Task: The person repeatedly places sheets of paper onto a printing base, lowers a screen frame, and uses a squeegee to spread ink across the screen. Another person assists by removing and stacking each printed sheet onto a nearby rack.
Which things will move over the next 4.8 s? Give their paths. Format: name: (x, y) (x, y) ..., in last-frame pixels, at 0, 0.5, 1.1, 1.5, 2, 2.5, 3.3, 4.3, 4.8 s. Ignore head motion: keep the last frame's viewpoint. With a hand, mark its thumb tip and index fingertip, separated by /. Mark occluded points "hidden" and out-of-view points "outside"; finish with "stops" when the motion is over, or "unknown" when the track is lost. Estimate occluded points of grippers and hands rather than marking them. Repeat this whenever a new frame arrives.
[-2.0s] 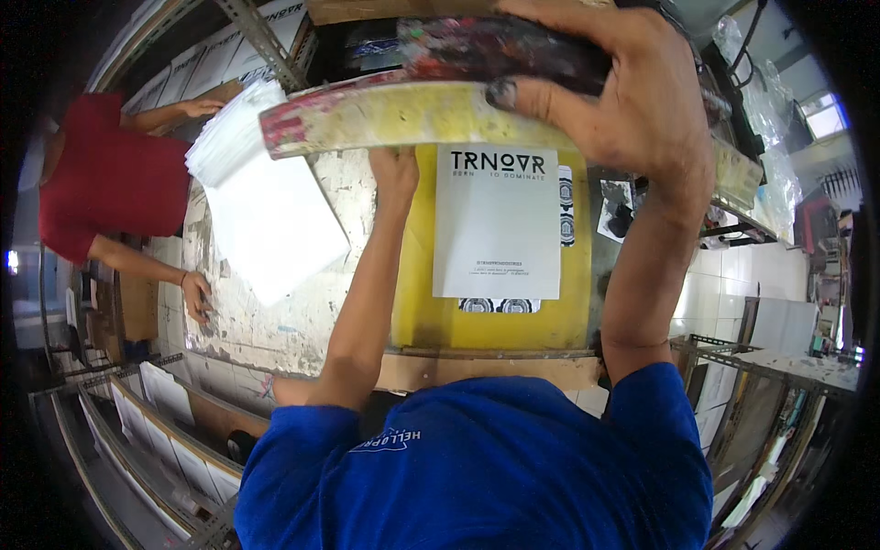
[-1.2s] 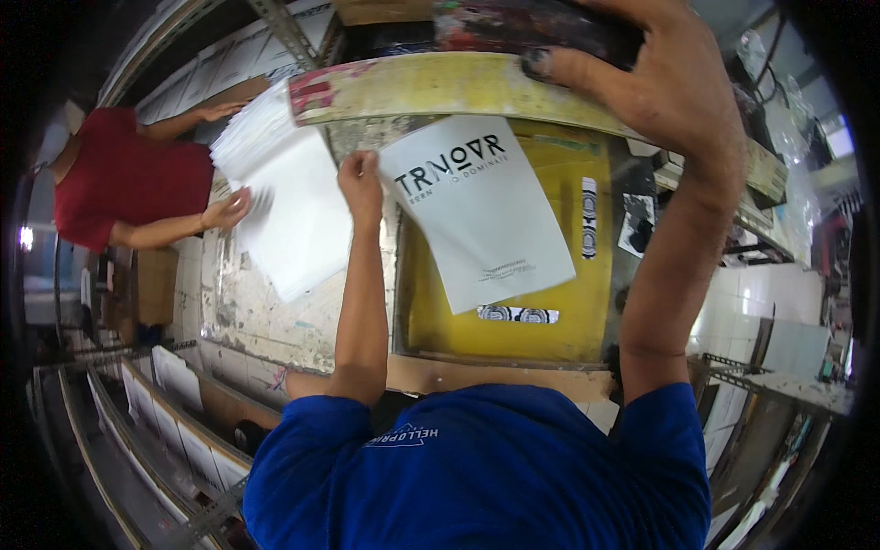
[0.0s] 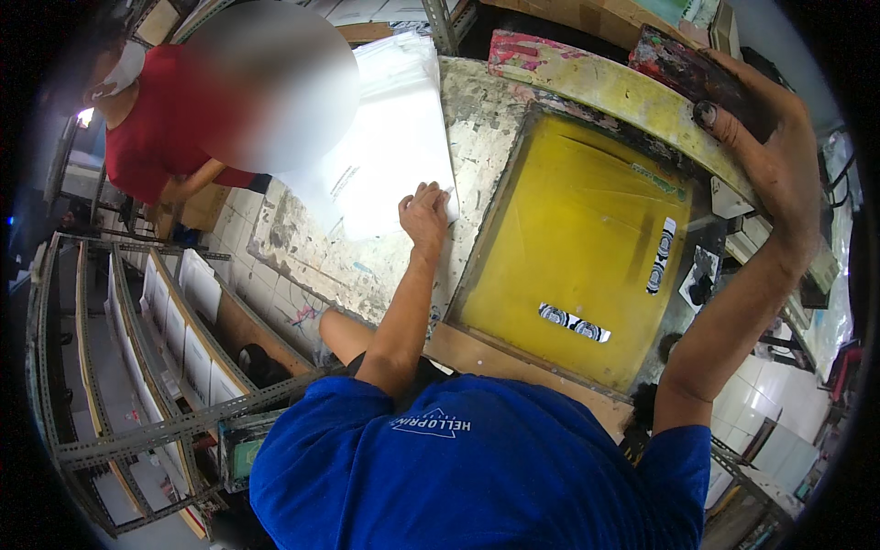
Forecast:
wooden screen printing frame: (633, 89) (640, 96) (694, 128) (689, 137) (633, 201) (599, 225) (591, 224) (631, 213) (672, 130)
ink-stained squeegee: (698, 76) (696, 80) (677, 126) (663, 156) (644, 190) (584, 307) (624, 135) (645, 288) (681, 86)
white paper sheet: (396, 158) (492, 207) (604, 231) (601, 240) (604, 286) hidden hidden hidden (607, 240)
left hand: (443, 194)/(438, 190) (505, 247)/(496, 216) (599, 286)/(615, 257) (597, 299)/(612, 270) (534, 253)/(487, 172) (497, 314)/(482, 272) (498, 321)/(479, 278) (493, 268)/(462, 235) (564, 142)/(554, 126)
right hand: (710, 115)/(716, 62) (685, 111)/(698, 54) (693, 109)/(710, 75) (686, 112)/(706, 82) (654, 234)/(665, 177) (575, 312)/(569, 272) (623, 137)/(616, 104) (623, 299)/(622, 236) (709, 111)/(704, 51)

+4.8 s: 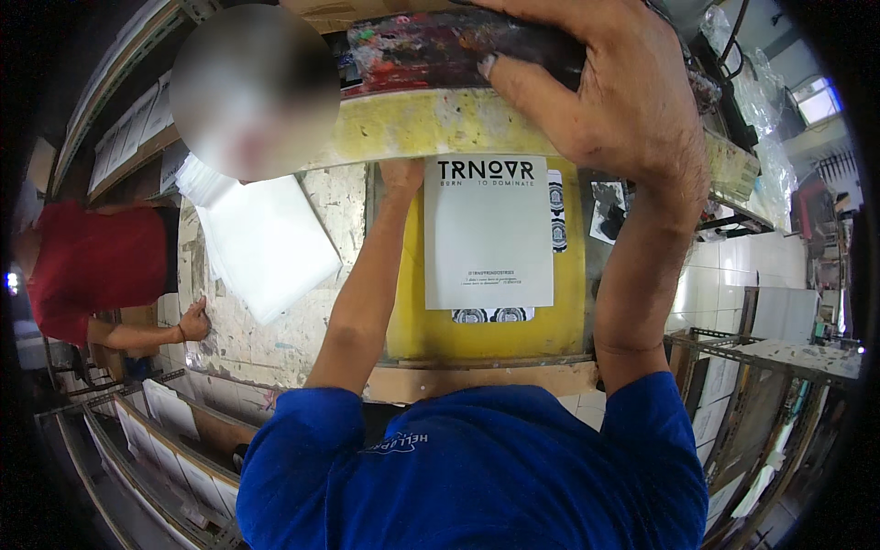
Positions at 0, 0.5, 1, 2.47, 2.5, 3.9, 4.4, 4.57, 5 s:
wooden screen printing frame: (474, 110) (498, 70) (451, 61) (447, 64) (453, 68) (478, 139) (487, 210) stops
ink-stained squeegee: (467, 52) (454, 22) outside hidden hidden (475, 95) (505, 294) (499, 283) (497, 151)
white paper sheet: (488, 231) (492, 216) (334, 231) (171, 287) (171, 287) hidden hidden hidden hidden
white paper sheet: hidden hidden hidden (389, 212) (400, 208) (490, 240) hidden hidden hidden
left hand: (425, 141)/(411, 129) (411, 135)/(411, 134) (248, 249)/(248, 250) (447, 257)/(436, 226) (456, 254)/(448, 223) (479, 269)/(427, 210) (428, 336)/(390, 301) (423, 332)/(391, 304) (425, 339)/(391, 310)
right hand: (512, 64)/outside (524, 17)/outside (514, 4)/outside (509, 9)/outside (510, 9)/outside (539, 102)/(530, 44) (491, 308)/(473, 271) (494, 294)/(475, 256) (495, 158)/(476, 120)

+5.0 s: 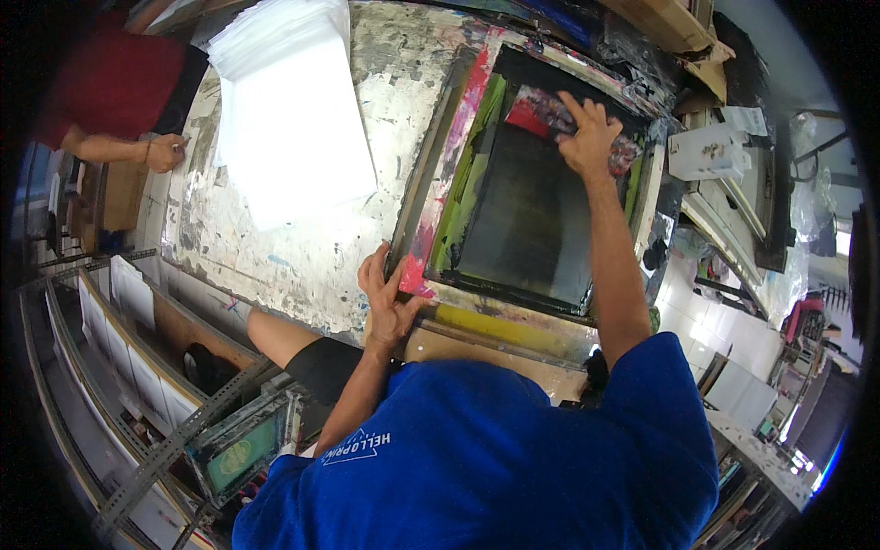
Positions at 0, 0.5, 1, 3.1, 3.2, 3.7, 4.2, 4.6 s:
wooden screen printing frame: (539, 186) (537, 182) (555, 184) (662, 90) (652, 82) (642, 68) (639, 57) (666, 81)
ink-stained squeegee: (571, 131) (578, 86) (567, 250) (793, 100) (790, 89) (782, 74) (767, 63) hidden
white paper sheet: hidden hidden hidden (301, 159) (277, 161) (272, 193) stops
white paper sheet: hidden hidden hidden hidden hidden hidden (291, 135) (413, 182)
left hand: (436, 298)/(408, 256) (435, 298)/(410, 255) (430, 290)/(405, 258) (201, 187)/(199, 187) (187, 206)/(186, 206) (354, 163)/(340, 142) (351, 159)/(351, 157) (434, 214)/(421, 181)
right hand: (565, 137)/(562, 92) (574, 89)/(563, 62) (556, 253)/(543, 220) (747, 85)/(768, 42) (745, 87)/(765, 45) (737, 91)/(754, 52) (745, 89)/(758, 54) (738, 89)/(754, 54)

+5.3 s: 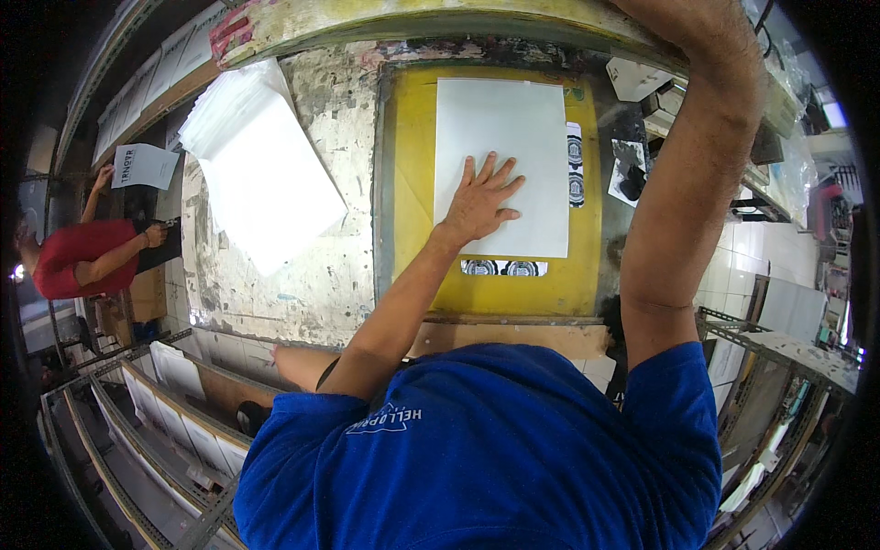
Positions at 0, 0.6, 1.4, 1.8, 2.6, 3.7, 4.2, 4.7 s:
wooden screen printing frame: (495, 16) (472, 61) (491, 155) (488, 161) (491, 157) hidden hidden hidden
ink-stained squeegee: hidden hidden (509, 212) (504, 87) (512, 106) hidden hidden hidden
white paper sheet: (502, 166) (497, 177) hidden hidden hidden (501, 171) (502, 164) (334, 181)
left hand: (517, 215)/(520, 178) (492, 212)/(452, 150) (427, 288)/(393, 257) (426, 293)/(394, 262) (422, 295)/(386, 265) (438, 91)/(427, 76) (434, 77)/(432, 76) (263, 171)/(264, 170)
right hand: outside (531, 54)/outside (504, 220)/(482, 179) (495, 96)/(476, 59) (515, 110)/(508, 65) unknown

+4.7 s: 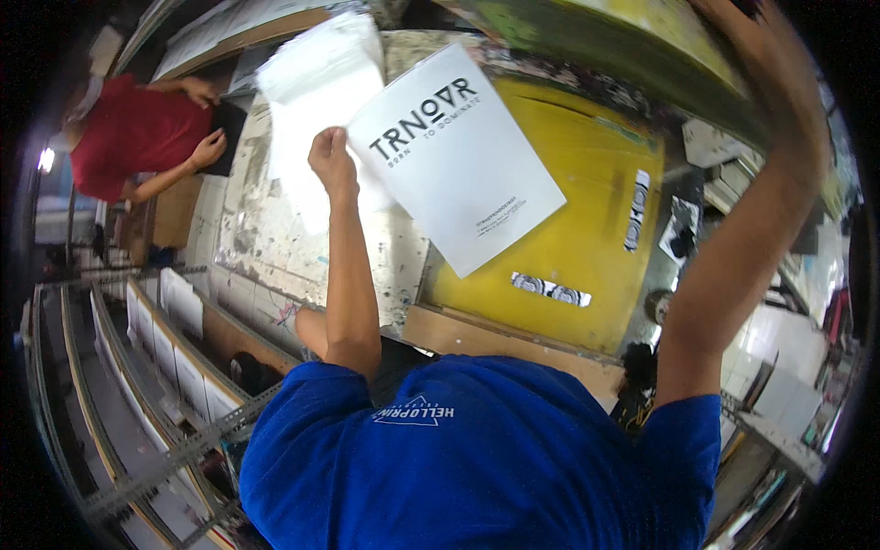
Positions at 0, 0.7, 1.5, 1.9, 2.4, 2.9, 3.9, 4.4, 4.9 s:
wooden screen printing frame: hidden (597, 37) (600, 26) (618, 40) (644, 64) (634, 77) (570, 177) stops
ink-stained squeegee: hidden outside outside hidden hidden hidden (570, 235) (592, 110) (591, 106)
white paper sheet: (457, 158) (247, 64) (247, 64) (247, 64) (247, 64) hidden hidden hidden hidden
white paper sheet: hidden hidden (390, 151) (505, 175) (565, 195) (567, 197) hidden hidden hidden
left hand: (343, 129)/(344, 128) (323, 173)/(300, 165) (445, 181)/(438, 172) (524, 221)/(523, 186) (576, 245)/(586, 211) (578, 247)/(589, 212) (469, 288)/(449, 250) (470, 293)/(449, 255) (473, 296)/(450, 256)

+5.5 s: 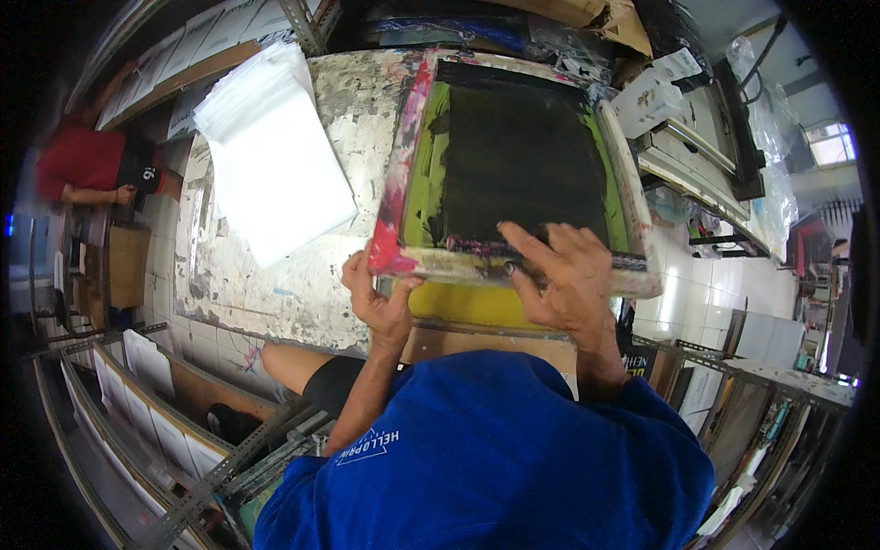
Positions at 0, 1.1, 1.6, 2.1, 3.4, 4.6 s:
wooden screen printing frame: (514, 165) (561, 17) (500, 16) (498, 28) (503, 26) (550, 48)
ink-stained squeegee: (543, 252) hidden outside outside outside hidden
white paper sheet: hidden (503, 190) (367, 173) (277, 216) stops
white paper sheet: hidden hidden hidden hidden (344, 174) (506, 192)
left hand: (414, 273)/(375, 245) (442, 98)/(437, 100) (259, 192)/(261, 194) (196, 273)/(191, 288) (395, 209)/(386, 193) (530, 274)/(542, 249)
right hand: (520, 270)/(507, 221) outside (589, 7)/outside (584, 9)/outside (597, 17)/outside (559, 11)/outside

